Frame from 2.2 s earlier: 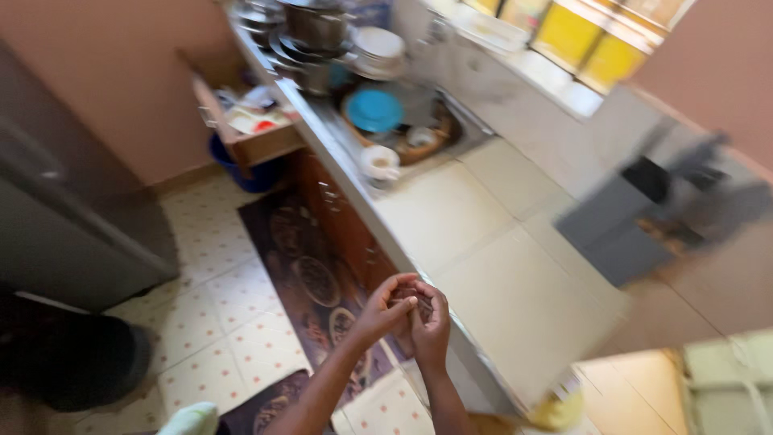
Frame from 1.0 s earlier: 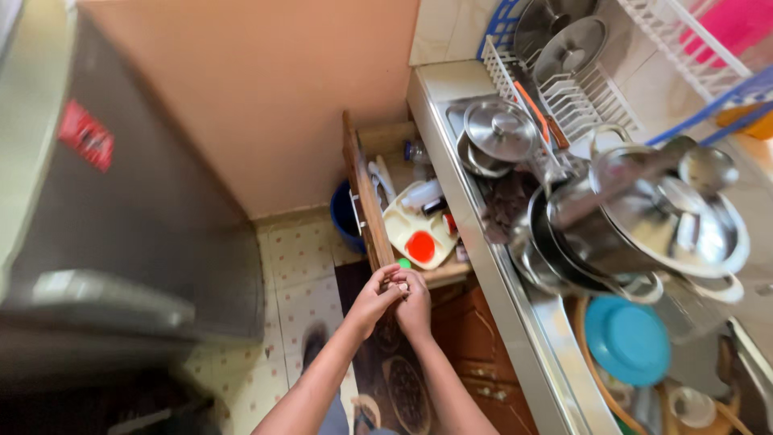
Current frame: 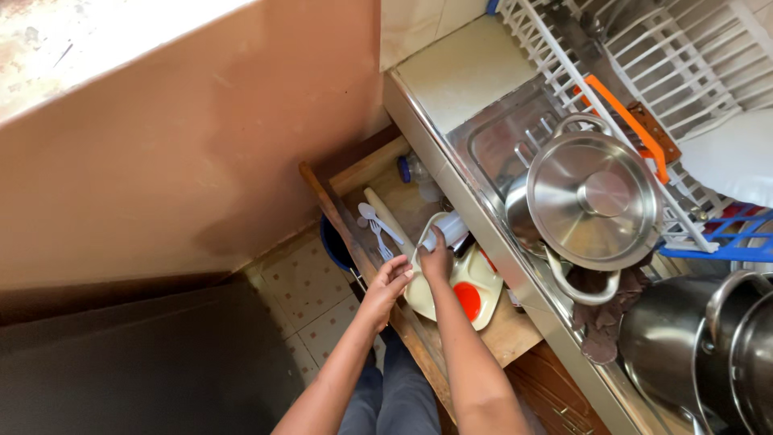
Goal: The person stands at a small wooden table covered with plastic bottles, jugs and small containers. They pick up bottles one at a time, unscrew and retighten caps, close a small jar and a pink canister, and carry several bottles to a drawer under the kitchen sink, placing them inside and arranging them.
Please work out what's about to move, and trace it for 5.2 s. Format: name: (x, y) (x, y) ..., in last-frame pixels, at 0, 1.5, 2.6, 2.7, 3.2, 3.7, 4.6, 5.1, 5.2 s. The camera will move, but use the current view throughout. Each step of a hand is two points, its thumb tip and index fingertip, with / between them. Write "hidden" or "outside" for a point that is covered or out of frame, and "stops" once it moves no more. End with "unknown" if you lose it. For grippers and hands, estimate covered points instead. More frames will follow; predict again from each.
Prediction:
white plastic bottle: (444, 232) (397, 258) (418, 285) (416, 285) (412, 305) (454, 433) outside hidden hidden
small dark bottle with gold cap: (465, 244) (465, 250) hidden hidden hidden hidden outside outside outside
orange jar: (489, 260) hidden hidden hidden (483, 276) outside outside hidden hidden
left hand: (407, 275)/(406, 259) (417, 262)/(397, 238) (432, 296)/(420, 255) (428, 295)/(419, 259) (424, 312)/(424, 280) outside/(482, 402) outside unknown
right hand: (417, 248)/(433, 228) (451, 250)/(477, 244) (491, 262)/(504, 261) (490, 252)/(506, 248) (472, 286)/(480, 271) outside/(538, 405) outside outside unknown

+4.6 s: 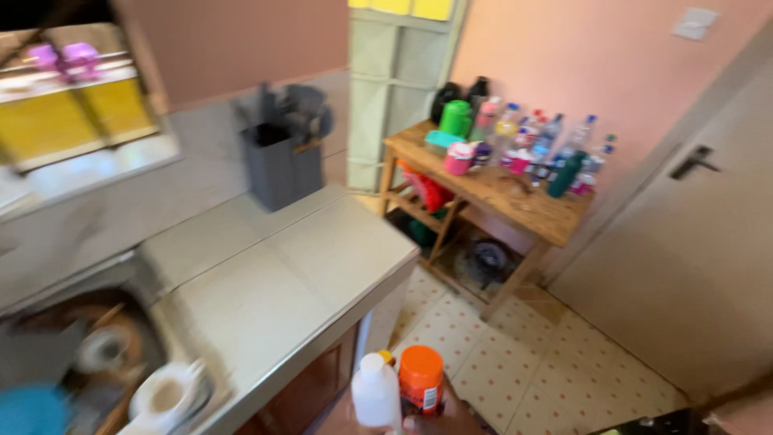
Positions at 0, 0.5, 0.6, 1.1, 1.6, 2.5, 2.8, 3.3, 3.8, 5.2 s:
white plastic bottle: (376, 394) (497, 245) (516, 231) (544, 180) (539, 164) (534, 176) (535, 178) (531, 167) (531, 150) hidden
small dark bottle with gold cap: (386, 360) (482, 245) (496, 229) (546, 168) (535, 154) (535, 168) (540, 166) (555, 164) (552, 168) hidden
orange jar: (420, 379) (536, 229) (556, 211) (576, 155) (558, 147) (552, 125) (552, 125) (552, 125) (552, 125) hidden
left hand: (403, 399)/(398, 352) (524, 250)/(516, 235) (535, 234)/(527, 221) (553, 186)/(551, 179) (543, 170)/(543, 158) (534, 184)/(543, 169) (535, 185)/(546, 171) (532, 174)/(531, 157) (537, 157)/(525, 143) (468, 193)/(459, 185)
right hand: (404, 415)/(405, 359) (519, 276)/(519, 253) (535, 260)/(536, 236) (550, 202)/(558, 191) (536, 182)/(546, 175) (541, 166)/(544, 168) (540, 161)/(541, 159) (554, 163)/(557, 161) (553, 170)/(555, 165) (463, 191)/(456, 189)

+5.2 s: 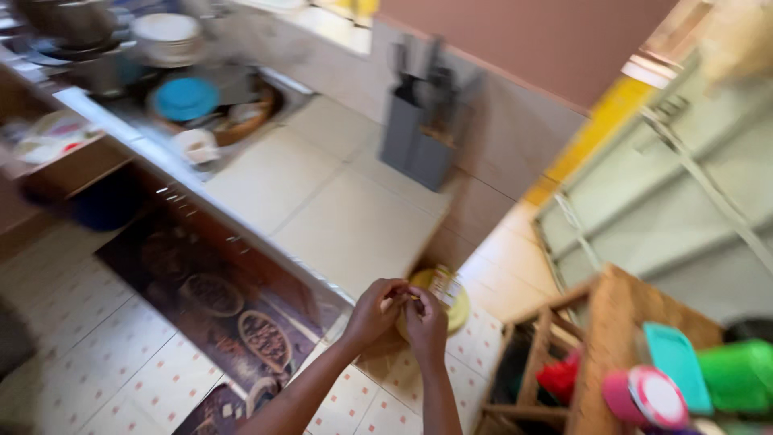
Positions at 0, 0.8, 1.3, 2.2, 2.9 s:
small bottle with green cap: hidden (32, 162) (32, 162) (70, 161) (28, 111)
left hand: (402, 300)/(403, 281) (3, 254)/(2, 239) outside outside outside
right hand: (408, 297)/(407, 286) outside outside (50, 146)/(60, 144) outside/(17, 94)

